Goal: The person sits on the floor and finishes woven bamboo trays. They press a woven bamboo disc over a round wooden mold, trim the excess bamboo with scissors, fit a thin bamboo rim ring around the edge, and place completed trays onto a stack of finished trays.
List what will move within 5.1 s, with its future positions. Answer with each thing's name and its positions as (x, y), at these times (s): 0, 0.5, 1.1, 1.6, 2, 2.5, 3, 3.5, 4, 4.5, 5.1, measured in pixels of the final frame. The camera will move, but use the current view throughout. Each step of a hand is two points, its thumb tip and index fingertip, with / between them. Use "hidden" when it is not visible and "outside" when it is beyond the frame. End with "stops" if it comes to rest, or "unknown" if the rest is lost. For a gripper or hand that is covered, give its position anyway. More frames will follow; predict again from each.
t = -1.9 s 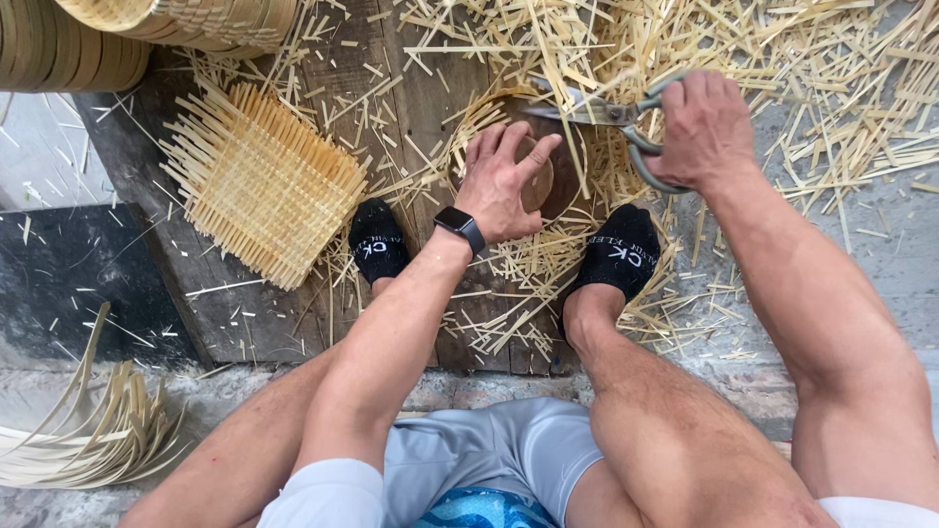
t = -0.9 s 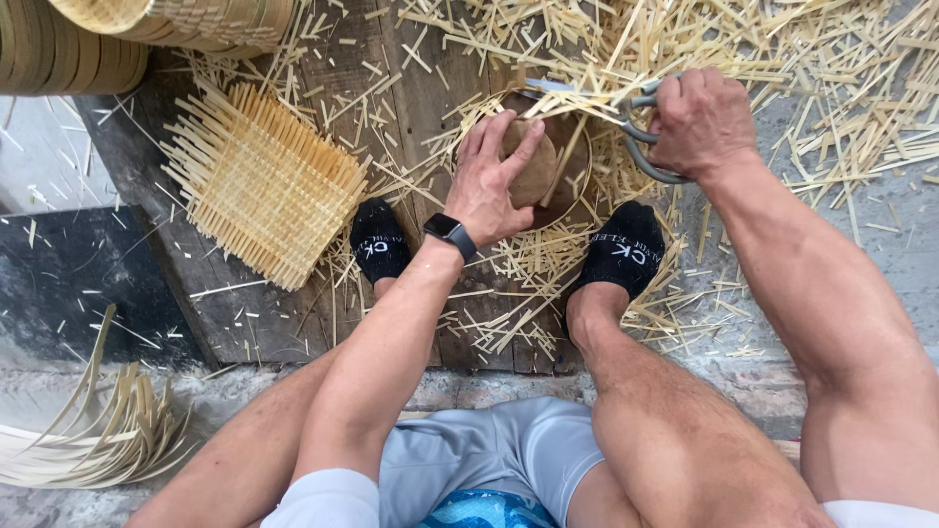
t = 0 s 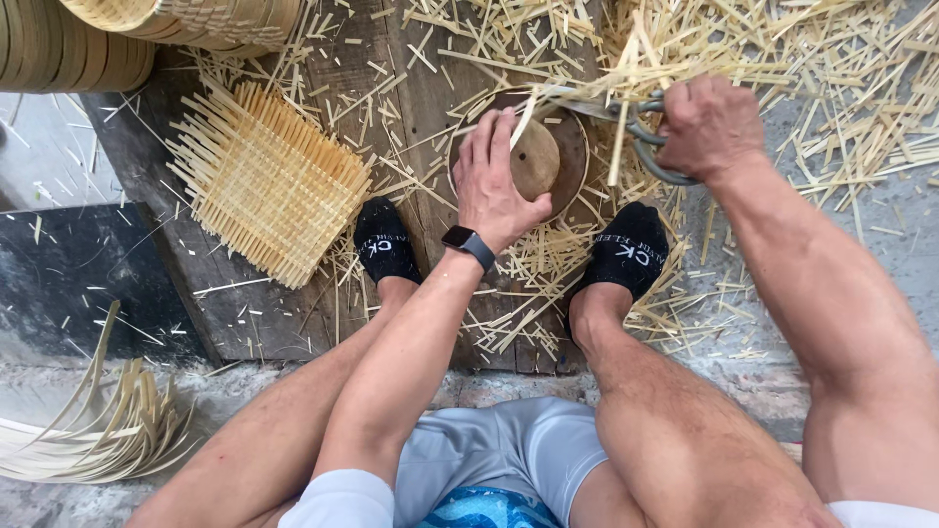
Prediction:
large metal scissors: (619, 113) (672, 91) outside (715, 113) (695, 103) stops
round wooden mold: (519, 157) (522, 163) (529, 159) (546, 178) (550, 176) (544, 173) (549, 153) (589, 166) (695, 142) (726, 161) (721, 150)
round woven bamboo tray: (518, 157) (522, 163) (530, 158) (548, 174) (550, 173) (544, 171) (549, 155) (579, 155) (489, 129) (507, 120) outside
left hand: (543, 199)/(506, 111) (528, 214)/(546, 127) (556, 184)/(546, 107) (557, 94)/(546, 90) (564, 91)/(550, 88) (494, 154)/(478, 145) (519, 191)/(524, 191) (563, 193)/(540, 138) (413, 136)/(434, 131) (466, 192)/(497, 173) outside
right hand: (662, 120)/(686, 113) (684, 131)/(714, 128) outside (654, 155)/(690, 127) (604, 154)/(610, 158) (599, 180)/(604, 178) (595, 184)/(594, 189) (574, 187)/(601, 150) (727, 159)/(722, 108) (691, 164)/(771, 113) (688, 149)/(773, 85)

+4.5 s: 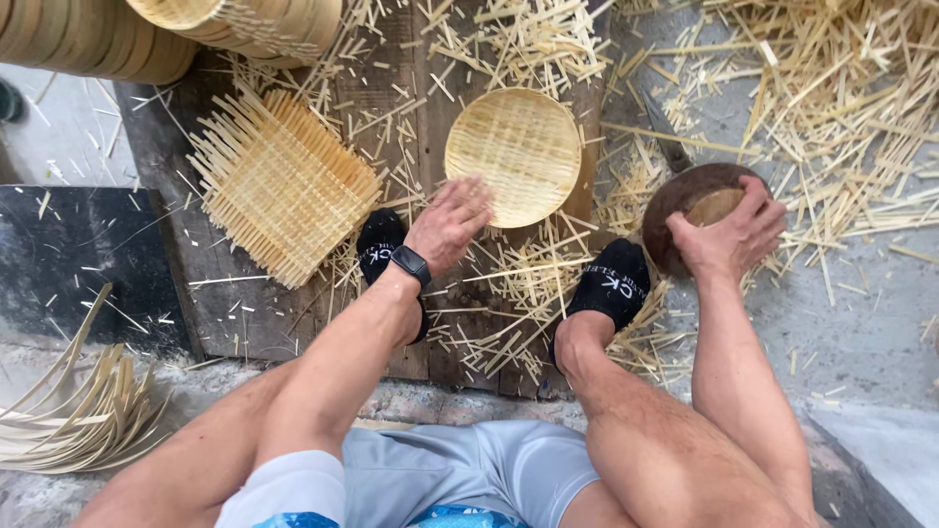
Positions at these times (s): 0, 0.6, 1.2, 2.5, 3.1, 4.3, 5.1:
round wooden mold: (706, 216) (702, 204) (695, 202) (518, 169) hidden hidden hidden
round woven bamboo tray: (512, 157) outside outside hidden hidden hidden hidden
woven bamboo mat for a tray: (286, 186) (286, 186) (286, 186) (281, 83) (520, 178) (517, 193) (517, 193)
bundle of bamboo rings: hidden hidden hidden hidden hidden outside (863, 340)
left hand: (467, 218)/(498, 203) outside outside (275, 151)/(291, 139) (463, 184)/(453, 171) (319, 194)/(301, 173) (289, 183)/(278, 167)
right hand: (675, 215)/(747, 177) (672, 201)/(749, 153) (676, 188)/(759, 147) (615, 180)/(596, 186) (577, 193)/(591, 173) (860, 347)/(905, 328) (921, 416)/(923, 403)

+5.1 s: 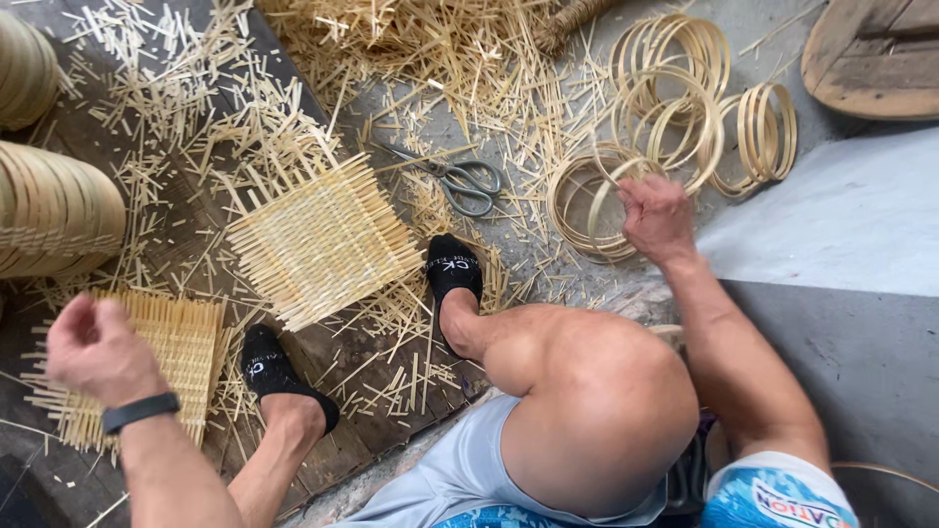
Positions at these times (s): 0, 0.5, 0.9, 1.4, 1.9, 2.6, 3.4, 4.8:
woven bamboo mat for a tray: (323, 241) (323, 241) (323, 241) (323, 241) (323, 241) (323, 241) (323, 241) (308, 217)
thin bamboo rim ring: (654, 132) (395, 233) (401, 295) (283, 216) (291, 218) (325, 223) (328, 225) (308, 218)
left hand: (111, 303)/(94, 294) (320, 180)/(348, 203) (242, 186)/(286, 255) (123, 205)/(177, 210) (186, 206)/(210, 230) (275, 248)/(268, 245) (274, 244)/(267, 240) (303, 176)/(284, 159)
right hand: (621, 193)/(616, 185) (362, 197)/(343, 173) (312, 241)/(307, 240) (342, 101)/(340, 145) (341, 160)/(351, 178) (365, 190)/(367, 181) (369, 194)/(372, 185) (292, 129)/(303, 143)

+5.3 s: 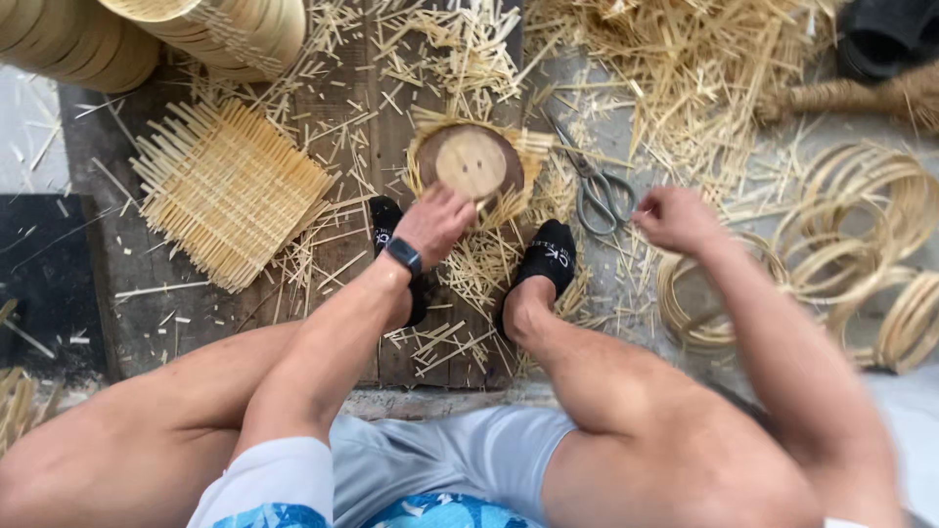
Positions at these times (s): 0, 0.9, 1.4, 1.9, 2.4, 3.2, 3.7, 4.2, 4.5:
large metal scissors: (585, 173) (614, 182) (566, 204) (551, 169) (531, 166) (522, 163) (524, 162) (520, 161) (515, 155)
round wooden mold: (469, 166) (466, 169) (461, 168) (469, 176) (465, 184) (456, 180) stops
woven bamboo mat for a tray: (472, 170) (468, 171) (464, 170) (472, 179) (464, 187) (453, 180) (447, 176) stops
left hand: (460, 213)/(472, 204) (481, 216)/(485, 135) (483, 206)/(460, 134) (485, 220)/(482, 147) (454, 228)/(486, 163) (462, 220)/(473, 156) (476, 205)/(446, 136) (475, 210)/(460, 142) (469, 213)/(467, 143)
right hand: (629, 219)/(640, 211) (579, 198)/(582, 210) (544, 212)/(578, 221) (563, 177)/(584, 170) (555, 176)/(573, 167) (546, 176)/(568, 164) (546, 176)/(564, 163) (552, 169)/(564, 167) (539, 171)/(561, 157)

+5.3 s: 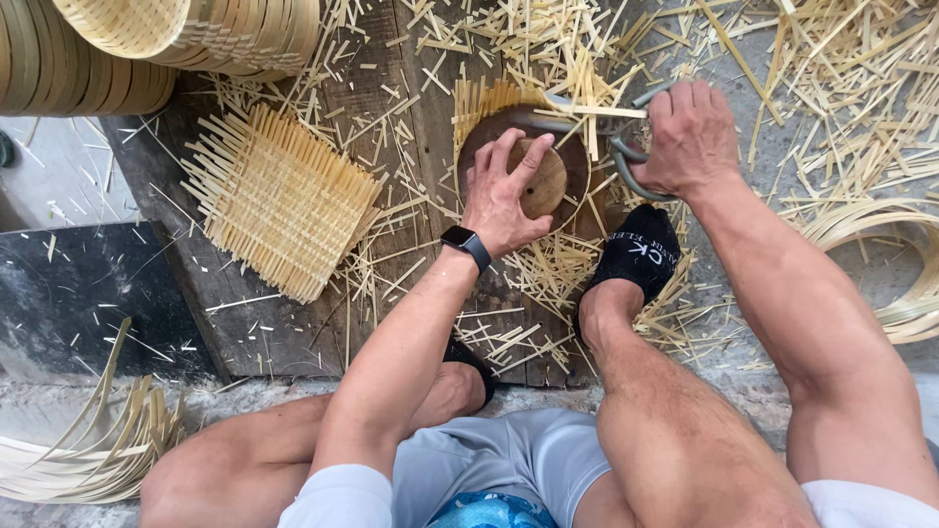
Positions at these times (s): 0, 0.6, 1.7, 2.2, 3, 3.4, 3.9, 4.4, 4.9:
large metal scissors: (605, 126) (768, 80) (765, 95) (721, 171) (650, 131) (647, 132) (645, 125) (668, 115) (735, 85)
round wooden mold: (524, 170) (528, 181) (562, 176) (545, 159) (544, 165) (542, 170) (540, 174) (537, 183) (565, 189)
woven bamboo mat for a tray: (521, 164) (527, 176) (562, 173) (545, 156) (544, 163) (542, 170) (540, 174) (537, 183) (567, 186)
left hand: (545, 222)/(550, 134) (519, 141)/(496, 99) (588, 220)/(565, 129) (581, 204)/(549, 117) (569, 216)/(573, 133) (557, 227)/(578, 142) (542, 231)/(577, 159) (552, 221)/(563, 143) (547, 147)/(539, 116)
right hand: (630, 141)/(670, 118) (626, 163)/(648, 125) (732, 152)/(783, 121) (700, 201)/(742, 213) (683, 135)/(707, 135) (672, 136)/(701, 127) (676, 129)/(703, 135) (675, 132)/(715, 137) (613, 147)/(617, 143)

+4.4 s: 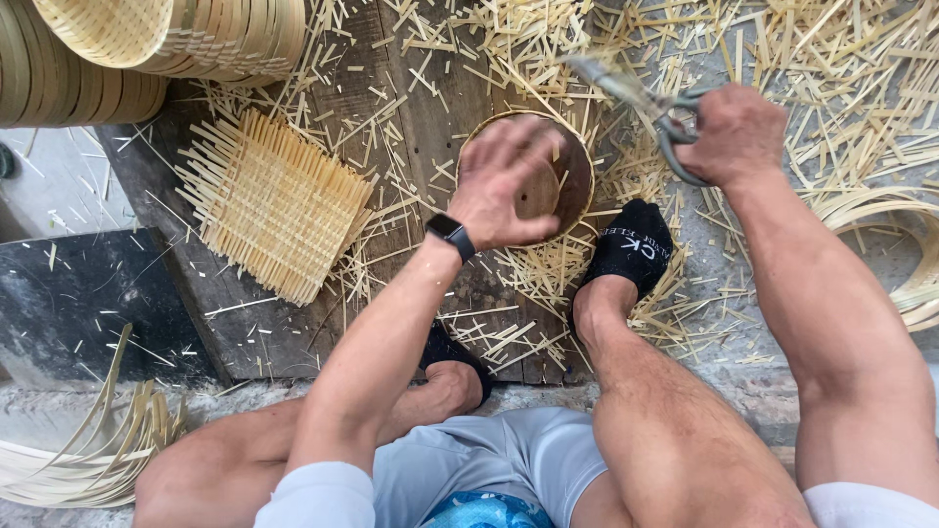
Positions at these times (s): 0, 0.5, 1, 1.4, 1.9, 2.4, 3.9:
large metal scissors: (656, 107) (720, 70) stops
round wooden mold: (525, 179) (555, 184) (556, 182) (546, 154) (548, 149) (629, 148) (736, 123)
woven bamboo mat for a tray: (525, 179) (557, 181) (559, 181) (547, 154) (542, 148) (527, 148) outside
thin bamboo rim ring: hidden (557, 181) (559, 181) (547, 154) (542, 148) (527, 148) outside
left hand: (542, 217)/(550, 138) (536, 143)/(528, 112) (500, 145)/(486, 150) (512, 202)/(503, 195) (510, 198)/(495, 165) (464, 130)/(483, 146) (251, 31)/(266, 7)
right hand: (665, 124)/(705, 128) (601, 141)/(606, 136) (612, 182)/(626, 169) (608, 176)/(611, 173) (591, 173)/(641, 125) (650, 183)/(627, 125) (693, 135)/(812, 76)

